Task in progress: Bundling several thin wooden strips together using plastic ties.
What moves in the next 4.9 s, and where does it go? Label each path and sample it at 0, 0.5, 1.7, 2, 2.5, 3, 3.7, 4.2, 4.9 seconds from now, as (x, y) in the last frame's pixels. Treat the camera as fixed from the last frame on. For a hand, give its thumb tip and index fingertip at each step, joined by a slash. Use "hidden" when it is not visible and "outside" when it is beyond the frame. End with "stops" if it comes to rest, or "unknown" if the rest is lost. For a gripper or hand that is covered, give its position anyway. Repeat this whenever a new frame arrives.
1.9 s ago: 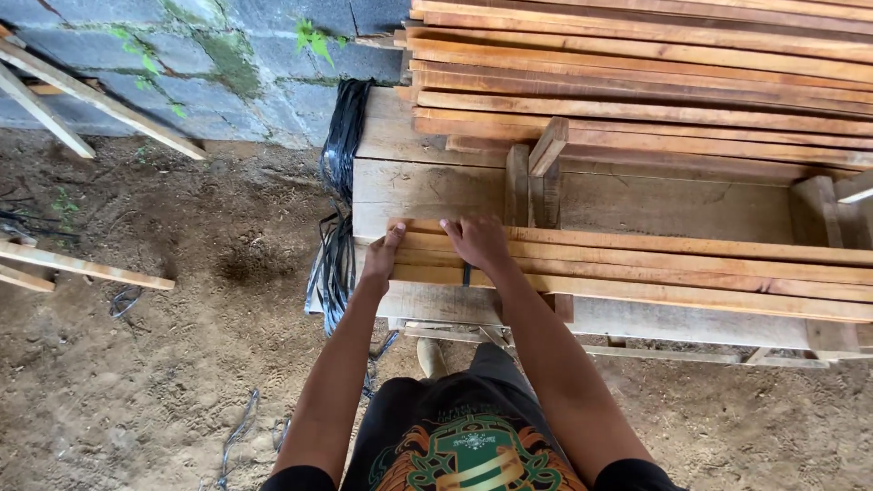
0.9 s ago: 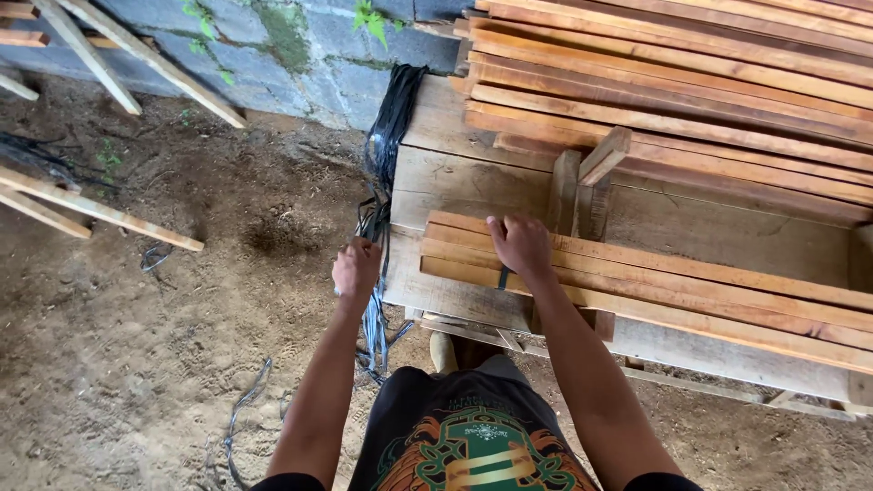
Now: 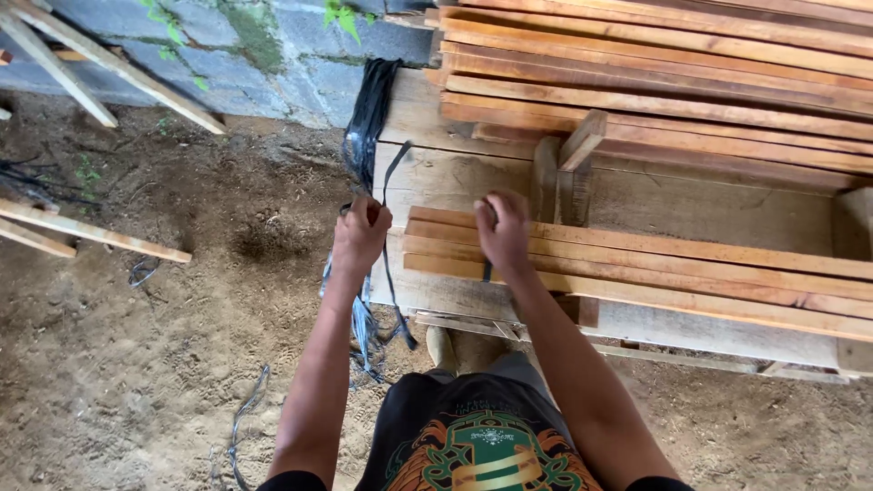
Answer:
bundle of wooden strips: (655, 276) (655, 276) (655, 276) (677, 270) (682, 260) (734, 268) (808, 279) stops
black plastic tie: (383, 232) (571, 222) outside (864, 213) (803, 193) (804, 217) (801, 241) (864, 390) (829, 333)
left hand: (387, 211)/(384, 216) (547, 194)/(552, 181) (747, 264)/(713, 236) (814, 290)/(804, 255) (811, 320)/(828, 254) (807, 277)/(831, 249) (765, 361)/(775, 347) (770, 316)/(766, 317) (821, 344)/(828, 326)
right hand: (474, 202)/(479, 201) (589, 238)/(587, 252) outside (872, 220)/(870, 223) (819, 212)/(812, 226) (820, 230)/(809, 241) (816, 244)/(803, 248) (827, 247)/(813, 248) outside/(868, 236)

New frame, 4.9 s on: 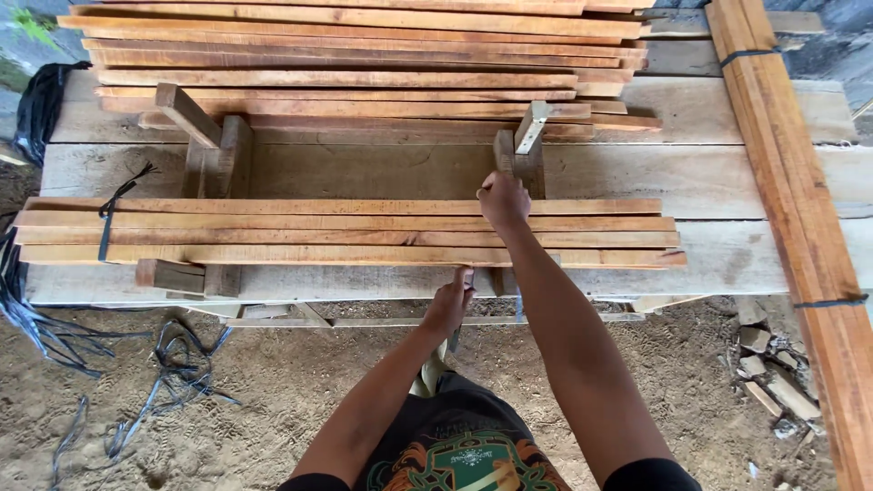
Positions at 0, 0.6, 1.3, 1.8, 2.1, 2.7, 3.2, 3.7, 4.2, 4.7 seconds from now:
black plastic tie: (471, 280) (491, 254) (486, 211) (482, 203) (483, 203) (487, 219) (484, 223) (484, 215) (488, 213) (481, 218)
left hand: (472, 291)/(473, 274) (482, 291)/(492, 281) (487, 216)/(485, 218) (484, 203)/(481, 201) (484, 201)/(483, 200) (482, 215)/(484, 222) (477, 212)/(486, 229) (471, 202)/(477, 209) (460, 193)/(461, 207) (471, 196)/(479, 211)
right hand: (486, 192)/(485, 191) (482, 216)/(480, 214) (494, 176)/(503, 188) (497, 179)/(486, 182) (493, 195)/(490, 190) (496, 199)/(491, 197) (495, 204)/(486, 196) (496, 204)/(495, 196) (496, 178)/(490, 184) (484, 164)/(480, 171)

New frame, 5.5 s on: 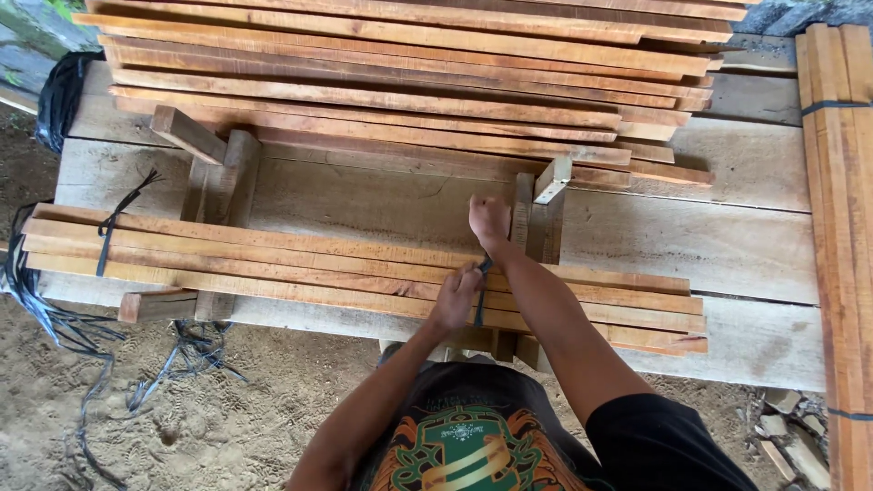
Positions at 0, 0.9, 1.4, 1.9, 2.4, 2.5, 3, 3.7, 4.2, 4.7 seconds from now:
black plastic tie: (484, 270) (482, 269) (480, 258) (477, 250) (475, 260) (476, 261) (471, 266) (475, 266) (469, 265) (476, 263)
left hand: (474, 266)/(480, 286) (465, 264)/(463, 281) (465, 283)/(473, 266) (470, 214)/(483, 237) (470, 228)/(470, 248) (470, 229)/(470, 256) (462, 238)/(465, 269) (470, 228)/(468, 262) (464, 232)/(464, 266) (475, 236)/(471, 267)
right hand: (477, 197)/(481, 217) (475, 203)/(475, 221) (478, 191)/(469, 207) (480, 197)/(475, 200) (472, 196)/(480, 211) (468, 205)/(478, 216) (466, 205)/(472, 217) (463, 203)/(469, 216) (460, 207)/(464, 221) (465, 198)/(468, 215)

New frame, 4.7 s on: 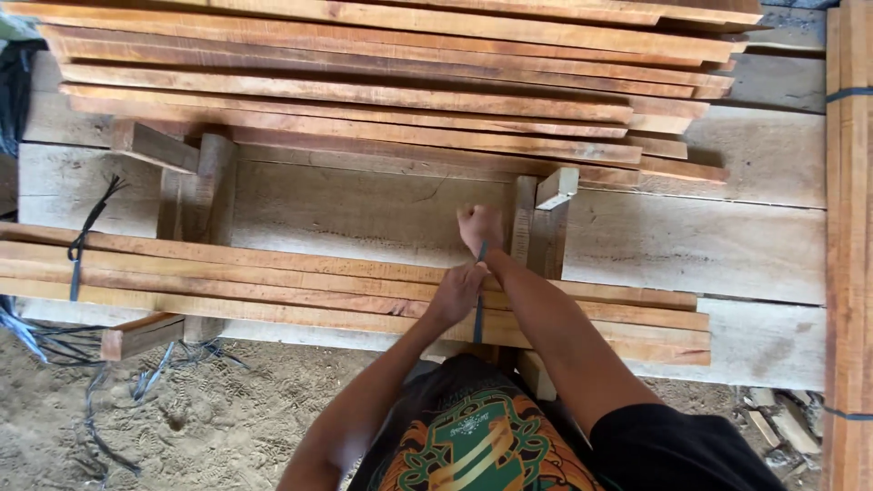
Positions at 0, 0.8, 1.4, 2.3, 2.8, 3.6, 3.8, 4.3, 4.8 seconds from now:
black plastic tie: (480, 284) (485, 301) (486, 299) (490, 298) stops
left hand: (480, 262)/(475, 294) (484, 239)/(479, 236) (484, 260)/(474, 282) (497, 271)/(485, 254) (495, 274)/(497, 271) (499, 267)/(497, 267) (494, 273)/(501, 265) (455, 261)/(456, 254) (495, 271)/(490, 268)
right hand: (467, 209)/(471, 227) (501, 304)/(485, 278) (496, 298)/(481, 274) (510, 233)/(499, 230) (478, 227)/(483, 223) (503, 283)/(498, 266) (504, 277)/(500, 278) (503, 278)/(508, 281) (504, 273)/(502, 273)

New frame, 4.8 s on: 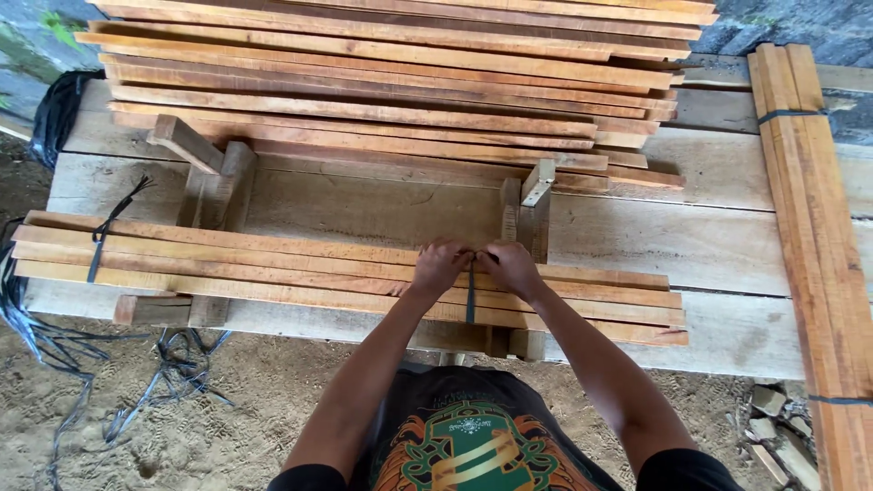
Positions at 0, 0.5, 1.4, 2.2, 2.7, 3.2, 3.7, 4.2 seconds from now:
bundle of wooden strips: (348, 276) (348, 276) (348, 276) (348, 276) (371, 268) (370, 258) (368, 249) (371, 211)
black plastic tie: (472, 273) (471, 268) (469, 267) (472, 271) (492, 259) stops
left hand: (472, 252)/(467, 251) (464, 254)/(467, 245) (468, 263)/(464, 268) (458, 286)/(451, 285) (320, 255)/(313, 228) (326, 281)/(339, 242) (316, 267)/(344, 230) (320, 219)/(321, 186)
right hand: (480, 251)/(478, 254) (476, 249)/(479, 252) (464, 228)/(478, 229) (470, 222)/(473, 215) (444, 254)/(457, 241) (464, 290)/(448, 248) (470, 286)/(451, 241) (459, 239)/(470, 206)

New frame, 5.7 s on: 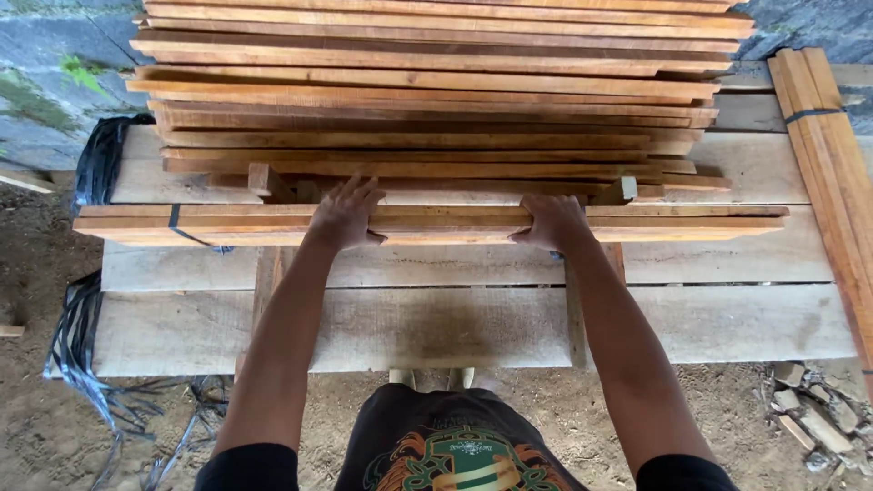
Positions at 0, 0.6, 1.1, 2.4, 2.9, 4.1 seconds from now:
bundle of wooden strips: (434, 224) (443, 273) (444, 270) (435, 247) (439, 241) (445, 276)
left hand: (377, 240)/(381, 198) (371, 285)/(362, 258) (381, 280)/(381, 236) (372, 265)/(391, 231) (364, 266)/(391, 227) (366, 292)/(361, 261)
right hand: (515, 241)/(526, 215) (518, 291)/(534, 269) (517, 279)/(534, 243) (517, 274)/(504, 231) (519, 270)/(502, 224) (525, 292)/(536, 265)

